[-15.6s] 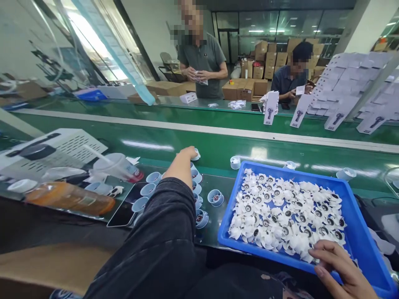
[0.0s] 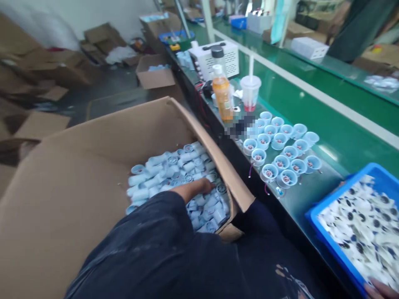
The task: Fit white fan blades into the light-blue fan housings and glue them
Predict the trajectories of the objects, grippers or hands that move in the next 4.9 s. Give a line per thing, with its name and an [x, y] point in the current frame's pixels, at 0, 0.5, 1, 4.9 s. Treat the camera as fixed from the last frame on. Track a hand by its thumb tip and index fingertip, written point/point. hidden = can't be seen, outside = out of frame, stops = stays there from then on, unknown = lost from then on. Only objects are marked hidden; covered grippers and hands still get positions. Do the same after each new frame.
bunch of light-blue fan housings: [211, 183] [185, 189] [324, 130] hidden
left hand: [221, 184]/[220, 181] [178, 188]/[189, 192] [312, 137]/[306, 130] [188, 187]/[186, 188]

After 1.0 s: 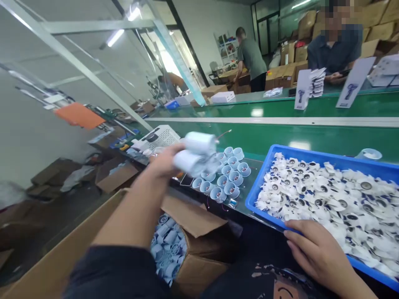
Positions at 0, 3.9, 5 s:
bunch of light-blue fan housings: [198, 153] hidden [251, 161]
left hand: [199, 159]/[201, 155] [175, 256]/[174, 259] [192, 259]/[193, 254]

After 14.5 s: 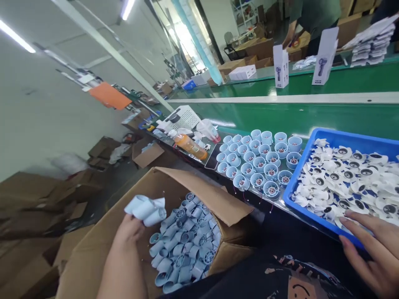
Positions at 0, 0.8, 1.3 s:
bunch of light-blue fan housings: [147, 209] [179, 171] [180, 172]
left hand: [152, 204]/[142, 202] [180, 171]/[177, 163] [183, 172]/[178, 164]
right hand: [335, 240]/[330, 218] [225, 178]/[225, 172] [220, 183]/[221, 180]

